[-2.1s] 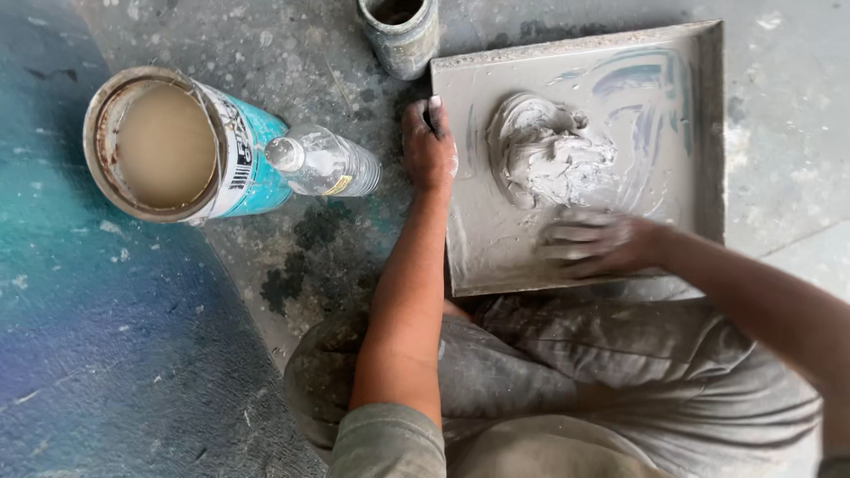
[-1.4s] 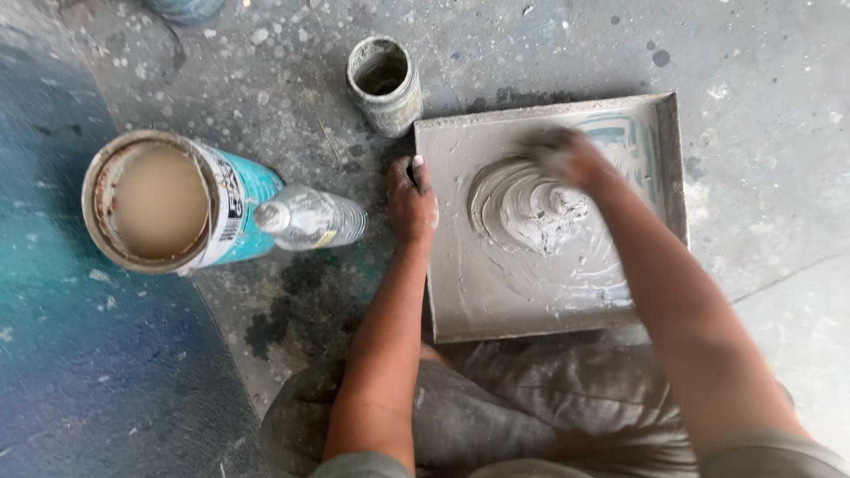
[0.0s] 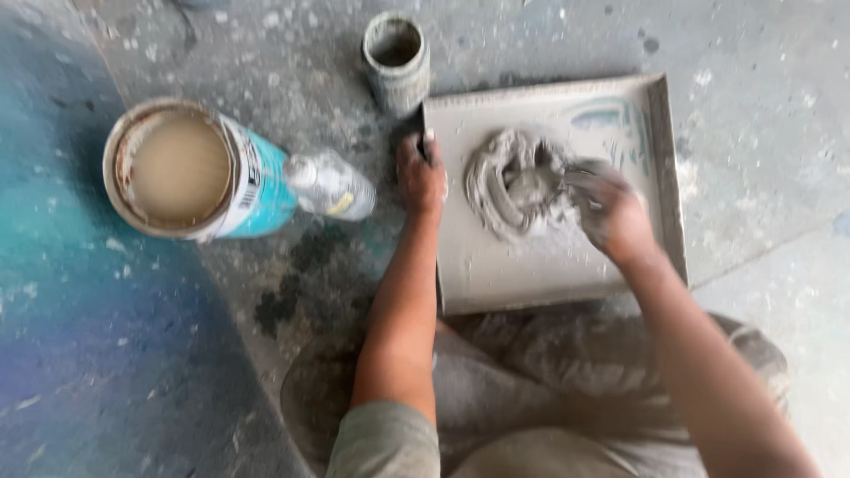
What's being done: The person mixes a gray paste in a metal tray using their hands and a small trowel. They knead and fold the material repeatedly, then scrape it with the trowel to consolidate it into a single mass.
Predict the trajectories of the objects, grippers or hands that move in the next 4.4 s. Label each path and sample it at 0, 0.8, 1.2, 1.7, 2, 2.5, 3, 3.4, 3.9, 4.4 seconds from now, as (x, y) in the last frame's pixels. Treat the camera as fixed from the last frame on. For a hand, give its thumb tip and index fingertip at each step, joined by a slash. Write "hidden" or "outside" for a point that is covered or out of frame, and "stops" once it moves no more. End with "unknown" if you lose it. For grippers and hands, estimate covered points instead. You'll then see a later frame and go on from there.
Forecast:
gray paste lump: (521, 182) (516, 186) (518, 178) (533, 183) (535, 191) (541, 180) (543, 202) (546, 174) (536, 187) (531, 191)
right hand: (573, 184)/(569, 172) (445, 231)/(443, 206) (592, 188)/(556, 181) (588, 245)/(563, 233) (522, 300)/(492, 295) (472, 166)/(483, 138) (572, 206)/(545, 216) (590, 120)/(604, 94) (579, 254)/(544, 237) (612, 192)/(618, 210)

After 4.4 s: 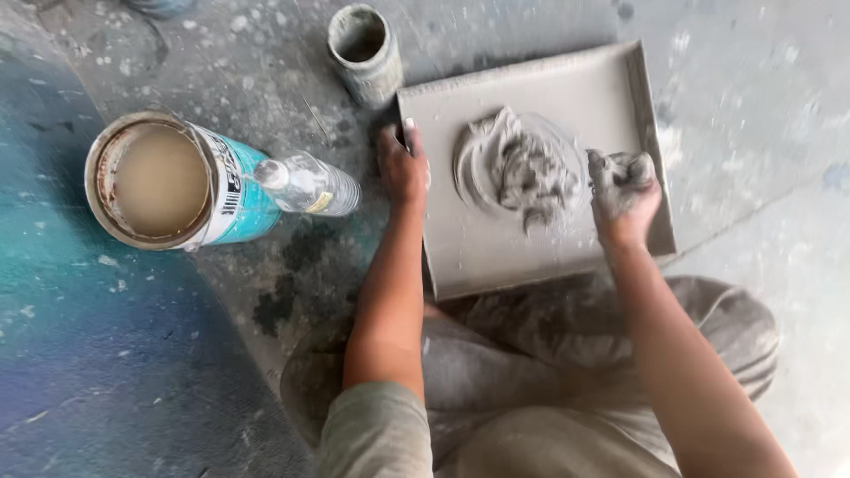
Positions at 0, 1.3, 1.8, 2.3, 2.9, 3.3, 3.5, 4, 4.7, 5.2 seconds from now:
gray paste lump: (515, 169) (483, 189) (504, 159) (508, 169) (512, 174) (507, 175) (510, 176) (506, 166) (522, 194) (502, 188)
right hand: (596, 162)/(604, 180) (447, 166)/(435, 137) (498, 221)/(491, 211) (543, 187)/(532, 165) (559, 162)/(557, 149) (596, 221)/(572, 212) (584, 264)/(555, 265) (440, 210)/(430, 183) (542, 191)/(541, 195) (558, 137)/(557, 152)

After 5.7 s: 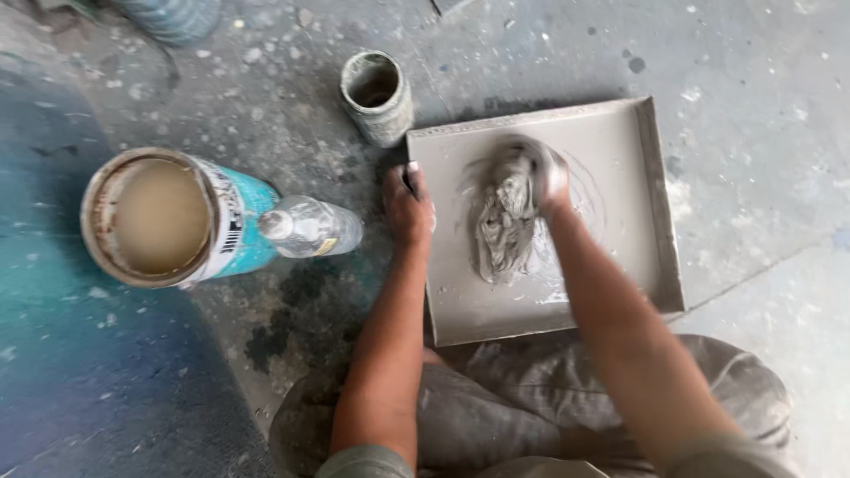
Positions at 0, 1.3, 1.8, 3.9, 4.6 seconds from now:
gray paste lump: (509, 219) (521, 219) (515, 232) (534, 235) (519, 200)
left hand: (413, 166)/(405, 170) (419, 163)/(411, 165) (433, 147)/(430, 133) unknown
right hand: (512, 147)/(515, 121) (530, 190)/(546, 192) (507, 226)/(504, 196) (564, 169)/(555, 178) (544, 156)/(549, 149)

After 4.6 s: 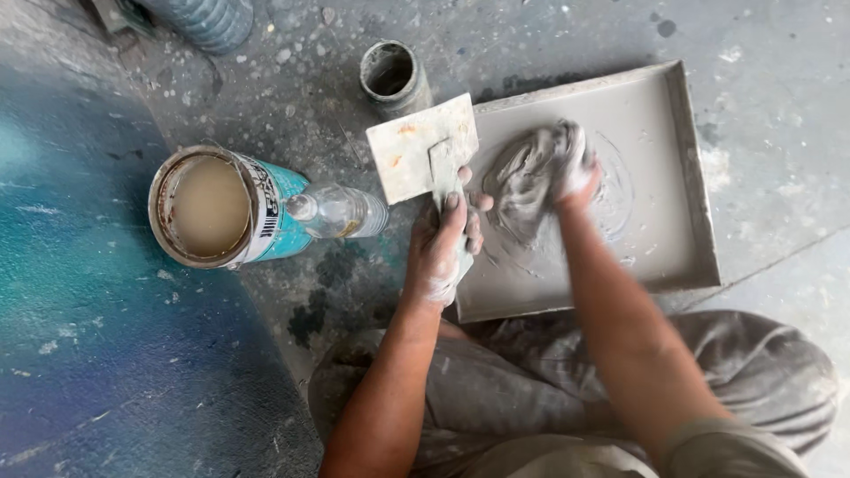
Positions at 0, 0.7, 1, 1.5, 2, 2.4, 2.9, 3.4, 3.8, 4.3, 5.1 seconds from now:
gray paste lump: (531, 179) (523, 194) (516, 172) stops
small flat trowel: (428, 153) (454, 166) (593, 233) (598, 231) (582, 216) (571, 210) (574, 203) (553, 186) (585, 214) (585, 223) (569, 196)
left hand: (460, 194)/(468, 168) (460, 195)/(458, 193) (585, 263)/(554, 249) (591, 251)/(561, 237) (581, 242)/(552, 231) (577, 239)/(545, 228) (588, 237)/(552, 225) (567, 219)/(526, 214) (583, 240)/(550, 222) (585, 251)/(554, 230) (557, 228)/(535, 219)
right hand: (565, 133)/(572, 125) (543, 173)/(551, 139) (692, 116)/(658, 108) (611, 148)/(606, 140) (607, 152)/(597, 143) (605, 152)/(564, 162) (732, 114)/(655, 88) (723, 180)/(649, 135) (676, 137)/(619, 134) (629, 152)/(577, 173) (616, 195)/(579, 201)

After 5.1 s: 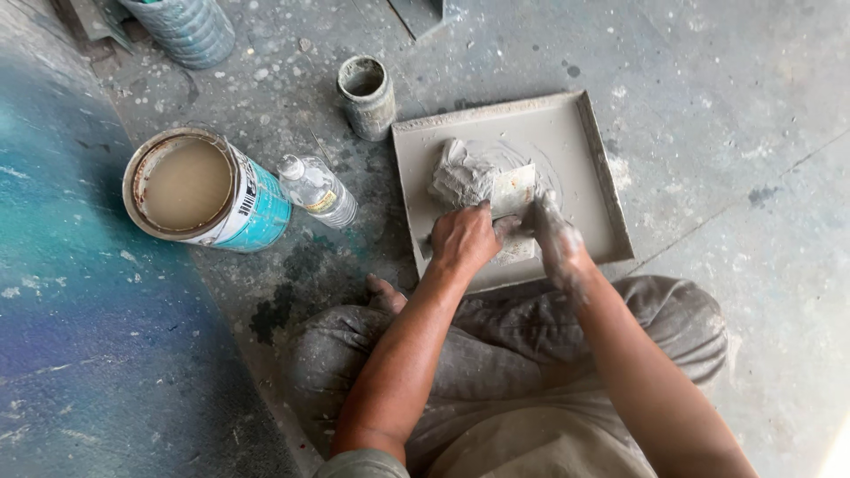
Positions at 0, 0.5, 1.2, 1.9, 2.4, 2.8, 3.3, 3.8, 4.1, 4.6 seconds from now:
small flat trowel: (511, 197) (534, 221) (525, 220) (507, 214) (490, 223) (518, 237) (507, 243) (520, 229) (502, 225) (507, 218)
left hand: (504, 224)/(484, 219) (518, 233)/(505, 226) (501, 233)/(487, 239) (504, 230)/(474, 239) (487, 227)/(467, 234) (506, 237)/(485, 241) (509, 241)/(480, 236) (514, 234)/(487, 240) (492, 229)/(478, 237) (507, 228)/(482, 240)
right hand: (547, 192)/(519, 205) (551, 156)/(541, 154) (546, 179)/(570, 160) (538, 193)/(568, 135) (519, 202)/(516, 134) (542, 185)/(578, 110) (521, 196)/(498, 153) (545, 185)/(578, 128) (537, 189)/(578, 128) (543, 183)/(562, 163)

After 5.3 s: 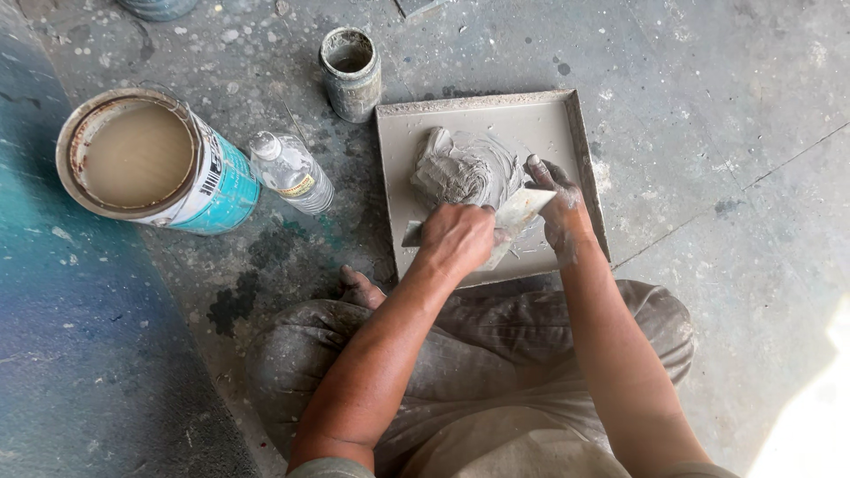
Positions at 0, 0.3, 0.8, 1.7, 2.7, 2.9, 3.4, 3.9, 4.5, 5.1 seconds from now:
small flat trowel: (514, 219) (494, 202) (518, 211) (529, 229) (479, 165) (478, 166) (510, 216) (489, 177) (483, 172) (500, 191)
left hand: (501, 233)/(478, 233) (494, 220)/(465, 226) (491, 228)/(483, 230) (520, 246)/(495, 227) (491, 195)/(461, 197) (484, 191)/(460, 188) (509, 230)/(480, 214) (500, 204)/(468, 202) (494, 200)/(459, 204) (504, 212)/(471, 208)
right hand: (531, 163)/(534, 160) (546, 179)/(540, 178) (566, 180)/(514, 176) (671, 167)/(602, 123) (626, 182)/(570, 150) (640, 186)/(573, 164) (681, 183)/(578, 135) (660, 204)/(568, 151) (685, 214)/(582, 168) (654, 224)/(557, 183)

